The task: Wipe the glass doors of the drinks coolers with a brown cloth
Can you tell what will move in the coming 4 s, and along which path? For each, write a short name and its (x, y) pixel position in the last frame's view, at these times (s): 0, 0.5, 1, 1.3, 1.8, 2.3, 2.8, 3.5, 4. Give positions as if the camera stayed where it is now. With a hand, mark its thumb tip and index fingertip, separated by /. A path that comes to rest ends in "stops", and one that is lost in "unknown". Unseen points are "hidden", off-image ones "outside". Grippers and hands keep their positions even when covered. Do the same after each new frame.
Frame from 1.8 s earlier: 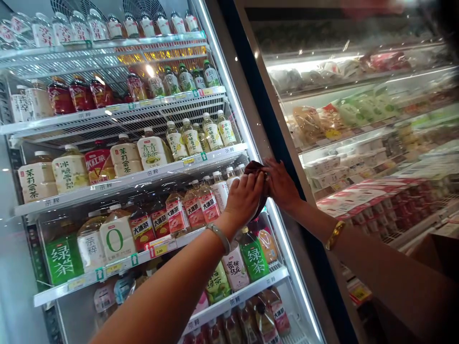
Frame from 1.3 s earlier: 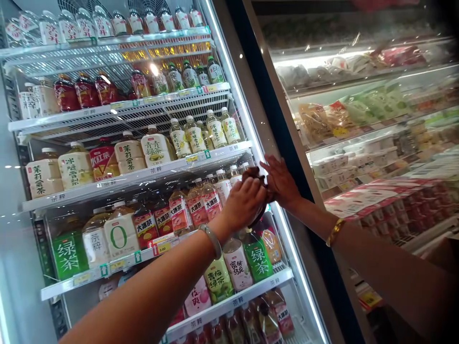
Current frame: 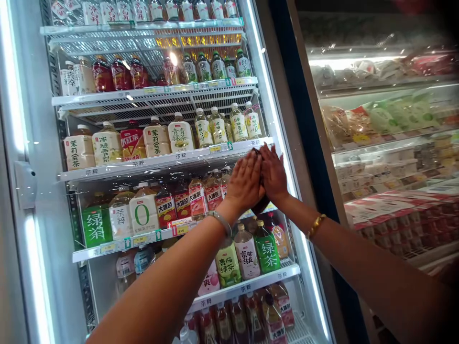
brown cloth: (259, 182) (254, 184) (233, 207) (208, 192) (183, 195) (188, 204) (176, 228) (140, 233) (89, 273)
left hand: (260, 181)/(260, 155) (257, 185)/(253, 161) (236, 207)/(233, 185) (205, 189)/(200, 167) (177, 186)/(174, 162) (183, 195)/(179, 173) (175, 217)/(168, 197) (137, 219)/(130, 198) (81, 269)/(58, 255)
right hand: (261, 160)/(255, 145) (256, 165)/(249, 154) (231, 189)/(225, 178) (198, 171)/(195, 159) (176, 174)/(174, 160) (181, 188)/(176, 173) (171, 214)/(165, 197) (130, 218)/(124, 198) (70, 271)/(70, 246)

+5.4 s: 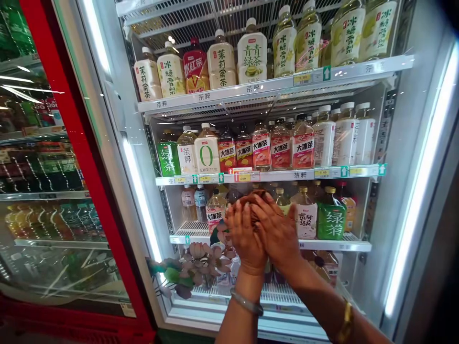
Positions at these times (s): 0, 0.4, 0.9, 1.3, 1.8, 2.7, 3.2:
brown cloth: (252, 206) (300, 213) (314, 217) (328, 219) (334, 220) (365, 221) (381, 225)
left hand: (254, 223)/(245, 205) (304, 240)/(301, 208) (281, 224)/(271, 199) (283, 221)/(275, 196) (285, 221)/(279, 198) (313, 235)/(312, 209) (320, 236)/(320, 210)
right hand: (258, 219)/(250, 204) (303, 232)/(307, 213) (301, 217)/(321, 197) (319, 225)/(329, 208) (329, 223)/(337, 205) (361, 225)/(370, 206) (378, 228)/(383, 208)

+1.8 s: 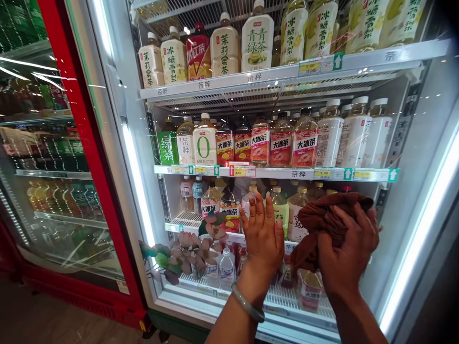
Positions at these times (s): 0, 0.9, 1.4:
brown cloth: (326, 224) (361, 228) (380, 235)
left hand: (274, 220)/(269, 196) (304, 238)/(304, 210) (310, 240)/(312, 212)
right hand: (320, 227)/(331, 208) (357, 233)/(369, 212) (376, 238)/(384, 216)

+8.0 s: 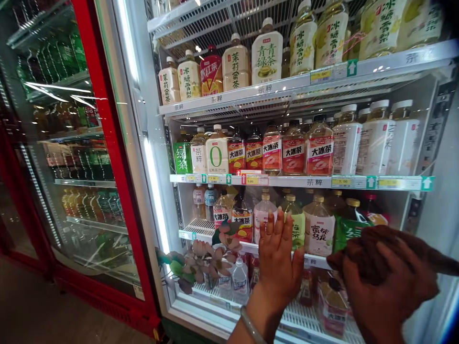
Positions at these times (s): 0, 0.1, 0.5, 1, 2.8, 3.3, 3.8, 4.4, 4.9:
brown cloth: (373, 254) (332, 251) (335, 250) hidden hidden (403, 272) (416, 275) (397, 280) (432, 292)
left hand: (296, 249)/(289, 217) (295, 251)/(289, 219) (280, 252)/(274, 223) (266, 252)/(261, 224) (309, 291)/(304, 257) (334, 298)/(329, 264) (347, 303)/(343, 268) (374, 318)/(366, 280) (398, 338)/(395, 294)
right hand: (336, 251)/(373, 241) (309, 257)/(317, 245) (305, 252)/(316, 241) unknown

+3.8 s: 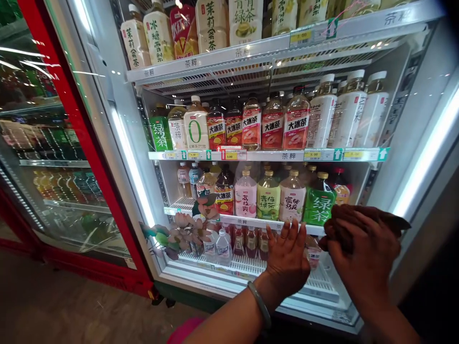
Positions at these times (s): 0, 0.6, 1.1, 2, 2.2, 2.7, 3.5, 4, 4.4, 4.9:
brown cloth: (355, 227) (341, 233) (365, 239) (391, 249) (361, 247) (360, 231) (419, 242) (417, 248) (409, 277) (413, 258)
left hand: (303, 254)/(302, 228) (322, 263)/(319, 236) (337, 275)/(340, 244) (346, 262)/(351, 235) (330, 242)/(332, 215) (323, 233)/(326, 207) (359, 239)/(356, 208) (382, 261)/(392, 235) (386, 266)/(394, 238) (384, 265)/(394, 241)
right hand: (326, 235)/(331, 223) (331, 241)/(340, 225) (347, 243)/(360, 228) (368, 252)/(390, 235) (351, 254)/(358, 235) (339, 240)/(352, 222) (399, 246)/(424, 225) (402, 255)/(426, 236) (411, 269)/(436, 261) (407, 267)/(416, 248)

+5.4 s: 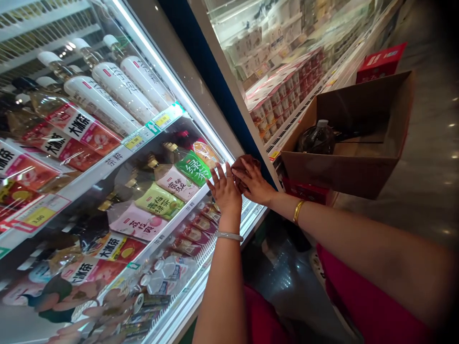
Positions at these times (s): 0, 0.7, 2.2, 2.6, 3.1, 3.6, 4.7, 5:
brown cloth: (245, 172) (246, 167) (200, 128) (192, 100) (152, 50) (126, 25) (137, 58) (132, 19)
left hand: (234, 182)/(228, 164) (238, 187)/(232, 170) (200, 155)/(174, 137) (200, 140)/(177, 113) (153, 98)/(119, 55) (162, 111)/(131, 65) (176, 118)/(161, 76) (178, 119)/(163, 78)
right hand: (242, 187)/(232, 171) (241, 176)/(238, 159) (201, 146)/(187, 134) (195, 116)/(180, 101) (157, 77)/(132, 47) (137, 61)/(105, 31) (146, 87)/(127, 78) (136, 44)/(111, 15)

